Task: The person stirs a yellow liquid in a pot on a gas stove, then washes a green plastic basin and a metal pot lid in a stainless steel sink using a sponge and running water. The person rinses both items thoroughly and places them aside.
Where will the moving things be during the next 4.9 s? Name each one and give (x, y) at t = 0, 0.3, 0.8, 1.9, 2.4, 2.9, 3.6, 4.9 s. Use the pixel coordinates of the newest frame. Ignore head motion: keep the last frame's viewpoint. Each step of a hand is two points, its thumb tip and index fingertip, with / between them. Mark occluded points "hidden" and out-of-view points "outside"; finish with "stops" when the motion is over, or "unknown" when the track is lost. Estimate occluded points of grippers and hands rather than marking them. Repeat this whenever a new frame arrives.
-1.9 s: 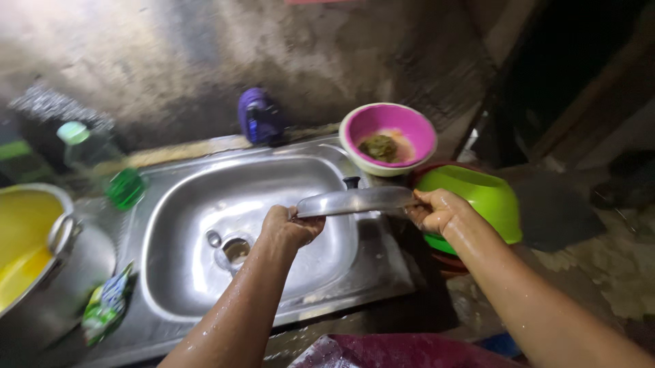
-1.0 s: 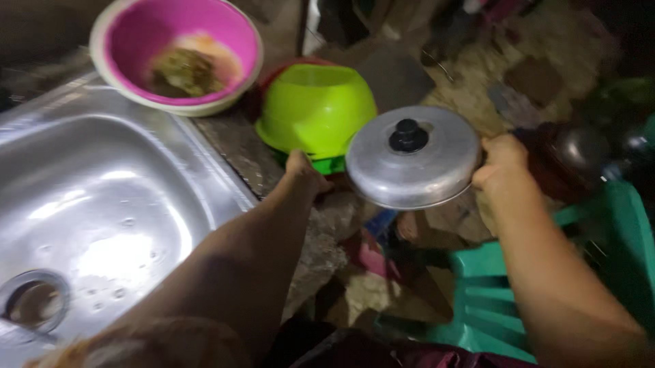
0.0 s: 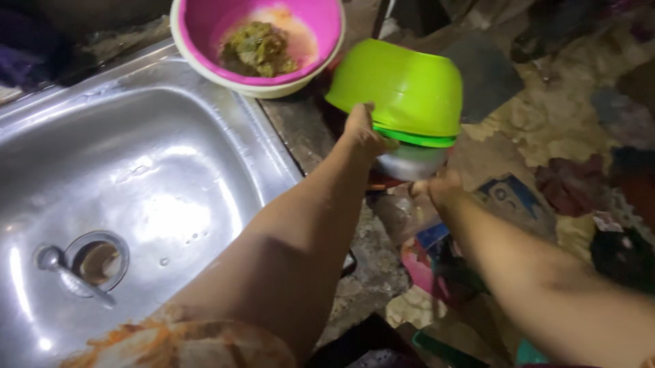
small metal lid with black knob: (411, 162) (392, 164) hidden hidden hidden hidden hidden hidden
nested green plastic basins: (399, 92) (397, 91) (393, 73) hidden hidden hidden hidden hidden
left hand: (371, 104)/(385, 106) (371, 101)/(387, 104) (368, 84)/(346, 77) unknown
right hand: (424, 163)/(426, 164) (406, 149)/(412, 147) (400, 106)/(418, 69) unknown

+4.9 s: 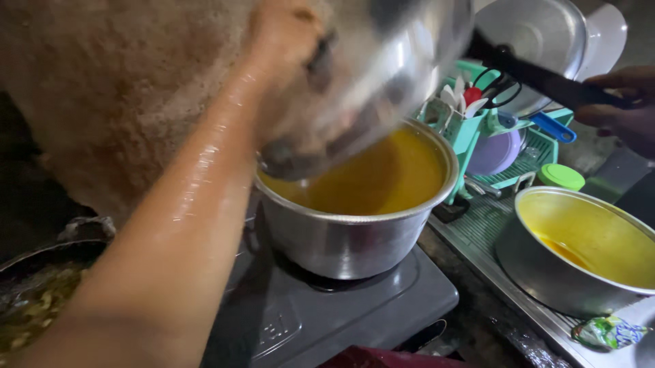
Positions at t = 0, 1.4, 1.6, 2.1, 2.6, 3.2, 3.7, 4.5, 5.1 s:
large shiny pot lid with black knob: (363, 77) (189, 128) (218, 184) (235, 219) (172, 236) stops
black long-handled spatula: (532, 74) (371, 186) (371, 173) (419, 169) (391, 195) (405, 166) (376, 152) (415, 148) (372, 156)
left hand: (315, 43)/(313, 41) (103, 106)/(109, 95) (169, 158)/(163, 150) (195, 202)/(191, 194) (207, 165)/(201, 155) (299, 169)/(276, 132) (293, 168)/(270, 136) (282, 172)/(260, 142) (285, 173)/(263, 146)
right hand: (577, 113)/(582, 84) (393, 185)/(386, 169) (389, 179)/(385, 159) (436, 169)/(434, 155) (410, 190)/(404, 175) (421, 160)/(409, 141) (391, 145)/(390, 135) (402, 127)/(399, 125) (378, 132)/(381, 134)

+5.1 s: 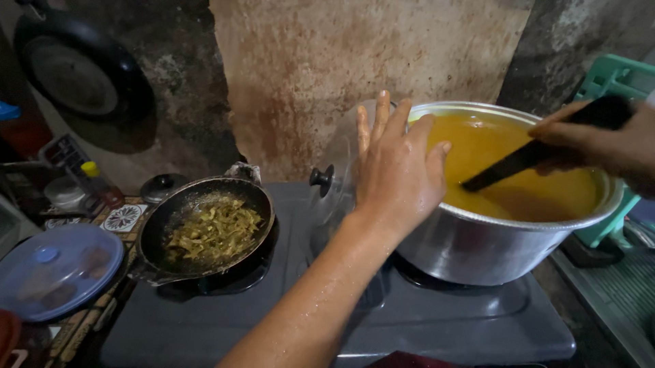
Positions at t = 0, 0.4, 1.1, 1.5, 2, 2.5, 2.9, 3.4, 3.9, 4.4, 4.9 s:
black long-handled spatula: (527, 156) (556, 150) (559, 174) (517, 152) (593, 169) (568, 176) (517, 157) (597, 163) (586, 175) (521, 156) (632, 162)
left hand: (445, 148)/(428, 118) (442, 149)/(428, 118) (440, 152)/(425, 121) (440, 151)/(424, 118) (437, 153)/(423, 119) (439, 155)/(422, 121) (435, 154)/(421, 122) (434, 155)/(420, 125) (441, 157)/(427, 124) (442, 154)/(427, 121) (436, 154)/(424, 122)
right hand: (546, 130)/(547, 133) (560, 130)/(558, 129) (560, 136)/(558, 141) (536, 133)/(536, 133) (586, 148)/(583, 153) (567, 143)/(563, 147) (535, 140)/(534, 141) (588, 147)/(586, 147) (598, 139)/(592, 143) (542, 140)/(546, 138) (639, 131)/(645, 149)

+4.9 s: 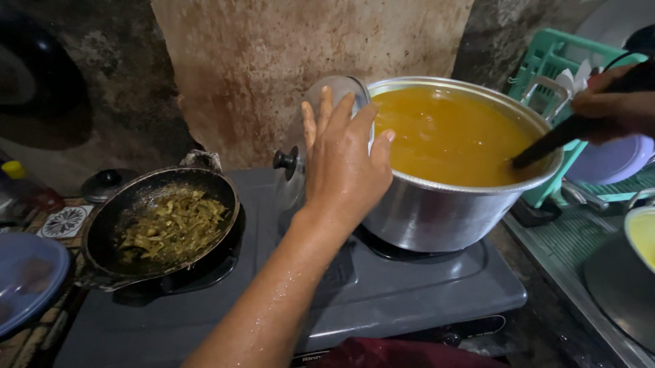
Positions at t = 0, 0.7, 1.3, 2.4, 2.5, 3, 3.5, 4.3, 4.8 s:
black long-handled spatula: (563, 134) (457, 135) (565, 139) (526, 132) (555, 138) (517, 146) (478, 136) (496, 146) (496, 132)
right hand: (567, 105)/(573, 122) (473, 120)/(471, 117) (567, 108)/(562, 104) (548, 124)/(547, 119) (570, 119)/(568, 115) (544, 123)/(537, 122) (496, 125)/(493, 119) (516, 131)/(512, 130) (515, 124)/(514, 119)

